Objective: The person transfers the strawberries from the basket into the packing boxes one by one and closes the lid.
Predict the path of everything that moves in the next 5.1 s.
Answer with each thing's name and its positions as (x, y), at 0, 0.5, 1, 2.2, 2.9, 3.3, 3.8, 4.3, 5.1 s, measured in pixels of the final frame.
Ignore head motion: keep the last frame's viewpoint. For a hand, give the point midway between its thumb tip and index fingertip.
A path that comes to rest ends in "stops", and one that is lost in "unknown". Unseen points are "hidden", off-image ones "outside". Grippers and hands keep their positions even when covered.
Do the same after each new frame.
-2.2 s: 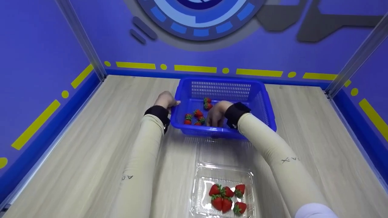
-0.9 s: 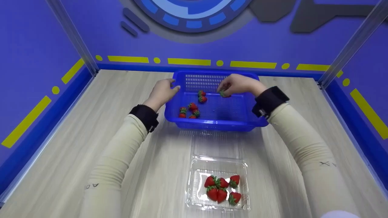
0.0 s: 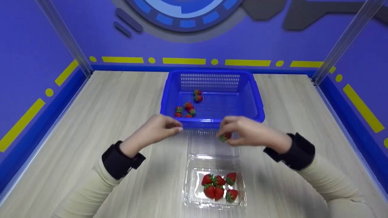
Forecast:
red strawberry: (226, 137) (225, 175) (221, 181) (221, 180) hidden hidden (223, 177) stops
left hand: (184, 131) (187, 157) (189, 169) (190, 170) (190, 170) (190, 170) (187, 155) (171, 90) (167, 94)
right hand: (224, 142) (223, 180) (221, 184) (222, 180) (220, 183) (221, 181) (222, 175) (214, 102) (207, 83)

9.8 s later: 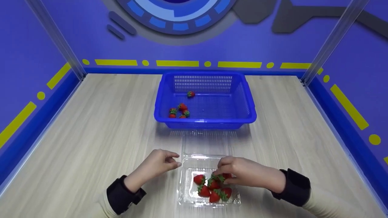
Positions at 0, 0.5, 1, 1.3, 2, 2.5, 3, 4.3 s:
red strawberry: (219, 178) (222, 181) (219, 184) (217, 186) hidden hidden (217, 184) (217, 184)
left hand: (182, 163) (185, 173) (184, 176) (184, 177) (184, 176) (183, 175) (166, 128) (161, 93)
right hand: (222, 181) (224, 184) (222, 187) (219, 188) (218, 189) (217, 189) (217, 143) (197, 79)

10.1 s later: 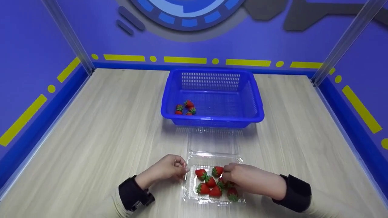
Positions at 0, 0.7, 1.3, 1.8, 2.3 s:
left hand: (190, 173) (190, 174) (177, 151) (166, 103) (165, 84)
right hand: (232, 186) (231, 187) (231, 185) (224, 152) (204, 91)

